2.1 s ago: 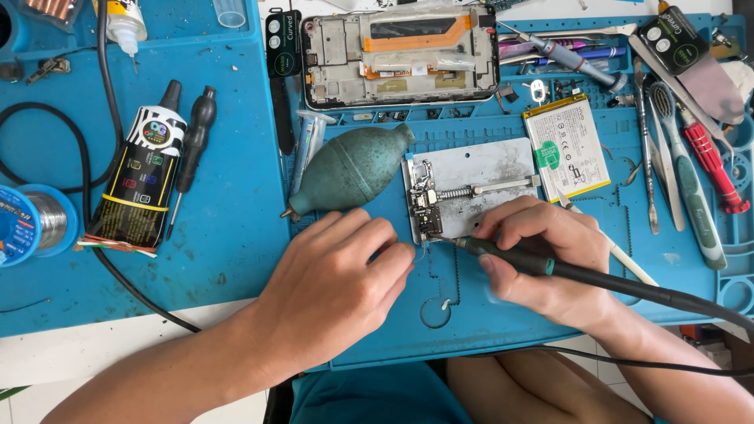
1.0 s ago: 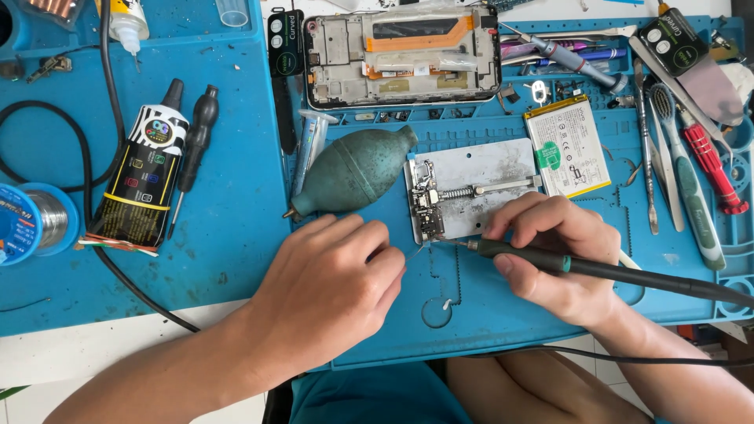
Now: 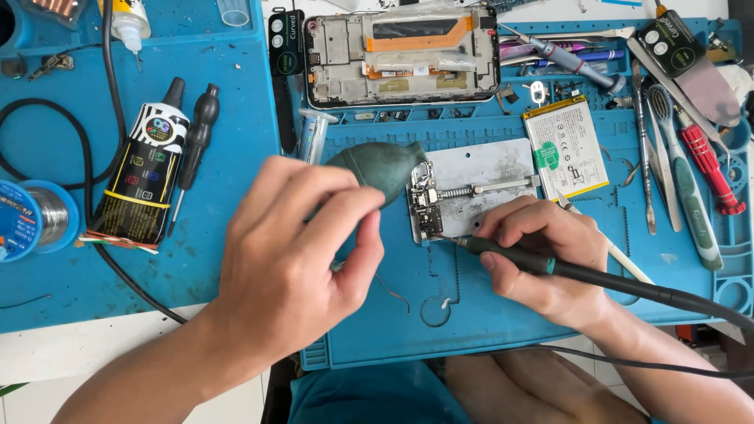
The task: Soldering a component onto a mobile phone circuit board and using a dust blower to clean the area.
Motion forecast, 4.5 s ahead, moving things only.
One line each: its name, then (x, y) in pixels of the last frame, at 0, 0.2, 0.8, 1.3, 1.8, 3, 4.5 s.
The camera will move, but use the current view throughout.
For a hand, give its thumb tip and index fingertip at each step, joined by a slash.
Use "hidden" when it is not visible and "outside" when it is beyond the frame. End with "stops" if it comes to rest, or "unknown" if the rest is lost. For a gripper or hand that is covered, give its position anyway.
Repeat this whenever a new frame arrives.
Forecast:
black and green soldering iron: (542, 265) (541, 266) (536, 267) (537, 266) (540, 267) (545, 264) (557, 276)
green rubber dust blower: (372, 172) (371, 182) (372, 193) (364, 202) (351, 204) (346, 206) (350, 227)
left hand: (375, 205)/(378, 203) (400, 216)/(390, 158) (400, 234)/(376, 150) (381, 242)/(366, 171) (364, 231)/(341, 177) (353, 222)/(339, 174) (365, 267)/(342, 207)
right hand: (483, 258)/(509, 245) (481, 258)/(507, 246) (476, 260)/(504, 249) (479, 262)/(505, 248) (481, 263)/(507, 251) (485, 254)/(510, 243) (495, 268)/(520, 267)

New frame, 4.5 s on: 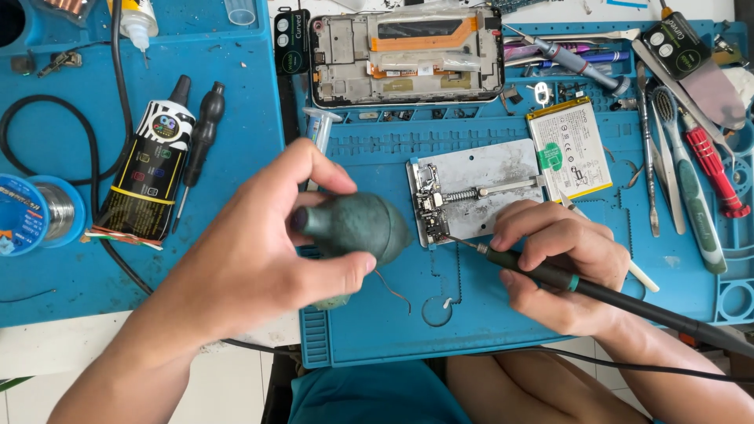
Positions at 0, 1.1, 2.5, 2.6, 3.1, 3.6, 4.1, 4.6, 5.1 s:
black and green soldering iron: (563, 279) (564, 278) (562, 283) (563, 283) (558, 284) (554, 282) (545, 297) (547, 296) (553, 295)
green rubber dust blower: (356, 227) (359, 247) (377, 242) (378, 241) (379, 241) stops
left hand: (371, 267)/(349, 207) (361, 294)/(362, 237) (393, 272)/(385, 210) stops
right hand: (501, 270)/(527, 269) (503, 270)/(525, 268) (500, 270)/(528, 270) (502, 268)/(534, 267) (496, 273)/(523, 274) (494, 269)/(521, 274) (487, 286)/(500, 289) (488, 276)/(506, 287) (493, 273)/(513, 285)

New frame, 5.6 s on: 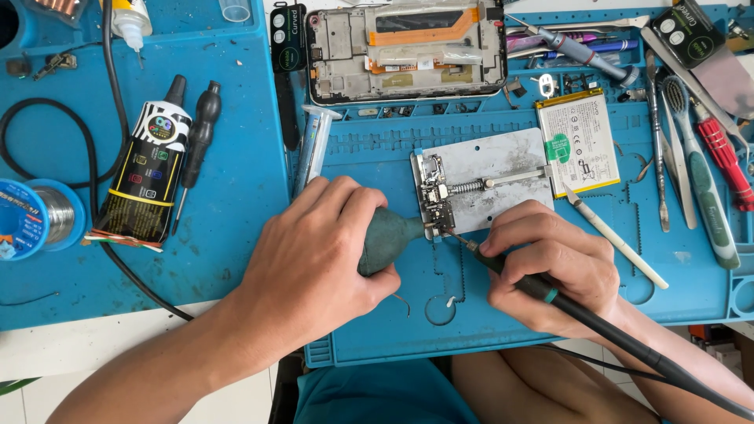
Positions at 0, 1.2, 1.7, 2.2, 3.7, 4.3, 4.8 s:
black and green soldering iron: (545, 292) (557, 281) (573, 253) (549, 172) (518, 155) (518, 153) (514, 150)
green rubber dust blower: (379, 239) (382, 241) (384, 240) (387, 243) (399, 239) (406, 239) (410, 237)
left hand: (394, 271)/(378, 208) (395, 269)/(378, 209) (392, 272)/(379, 210) (390, 281)/(376, 204) (385, 228)/(384, 217) (402, 238)/(391, 221) (408, 234)/(392, 228)
right hand: (486, 268)/(503, 281) (493, 263)/(520, 272) (508, 248)/(541, 241) (504, 212)/(511, 184) (485, 195)/(490, 176) (486, 196)/(485, 175) (484, 196)/(486, 172)

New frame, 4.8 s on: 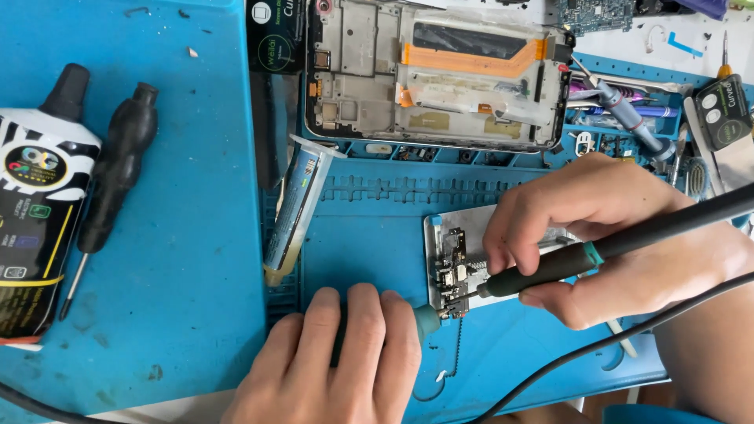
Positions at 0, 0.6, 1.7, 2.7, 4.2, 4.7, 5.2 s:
black and green soldering iron: (577, 258) (573, 257) (586, 253) (606, 281) (589, 269) stops
left hand: (415, 320)/(394, 308) (410, 320)/(392, 312) (412, 322)/(394, 308) (409, 318)/(395, 312) (404, 319)/(389, 315) (407, 327)/(393, 308) (399, 321)/(393, 312)
right hand: (527, 303)/(535, 274) (519, 299)/(531, 274) (532, 298)/(544, 270) (543, 311)/(557, 289) (533, 307)/(545, 283) (535, 305)/(544, 283) (534, 304)/(551, 280)

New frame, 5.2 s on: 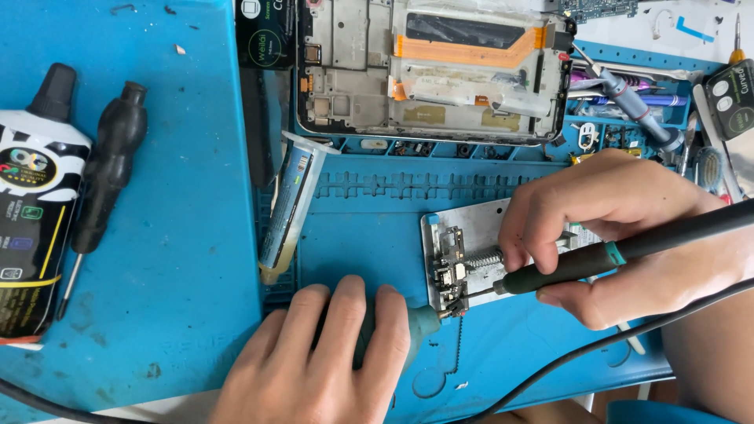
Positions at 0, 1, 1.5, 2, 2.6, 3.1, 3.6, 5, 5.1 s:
black and green soldering iron: (598, 258) (713, 405) (628, 397) (631, 385) (637, 392) (635, 388) (645, 383) (630, 378) (636, 377)
green rubber dust blower: (412, 330) (366, 312) (366, 237) (337, 249) stops
small black component: hidden hidden (434, 334) (433, 325) (431, 317) (417, 317) (402, 301) hidden hidden
left hand: (399, 315)/(394, 306) (369, 349)/(387, 284) (396, 285)/(380, 253) (432, 326)/(402, 356) (437, 333)/(408, 362) (415, 348)/(422, 358) (416, 350)/(394, 369) (416, 331)/(399, 338) (423, 335)/(400, 340)
right hand: (537, 297)/(554, 272) (637, 373)/(697, 369) (575, 410)/(589, 373) (579, 374)/(589, 363) (577, 385)/(591, 369) (576, 379)/(596, 364) (586, 378)/(604, 362) (575, 371)/(595, 358) (581, 369)/(598, 356)

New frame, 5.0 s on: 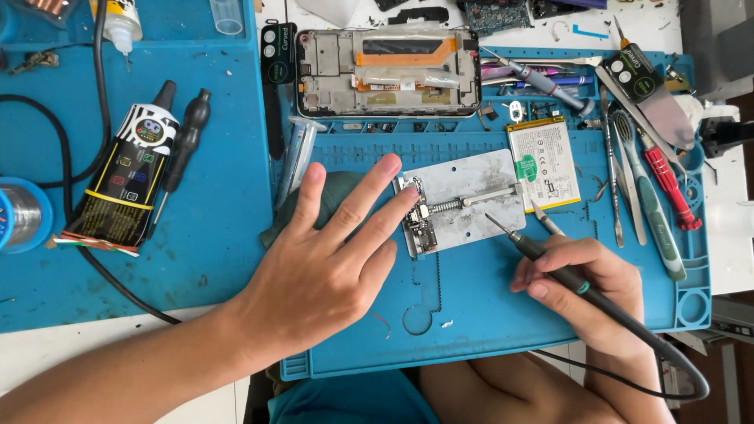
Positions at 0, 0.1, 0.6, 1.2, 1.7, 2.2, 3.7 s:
black and green soldering iron: (576, 283) (580, 280) (581, 276) (584, 277) (583, 280) (584, 279) (527, 220)
green rubber dust blower: (333, 198) (333, 198) (333, 198) (333, 198) (333, 198) (333, 198) outside
small black component: hidden hidden hidden hidden hidden (383, 243) (384, 195)
left hand: (387, 239)/(377, 252) (391, 240)/(378, 252) (390, 252)/(364, 264) (401, 247)/(379, 251) (379, 224)/(360, 257) (371, 219)/(365, 264) outside
right hand: (534, 288)/(545, 272) (538, 285)/(547, 269) (541, 280)/(549, 262) (543, 283)/(553, 265) (541, 286)/(552, 265) (540, 284)/(550, 265) (513, 254)/(509, 223)

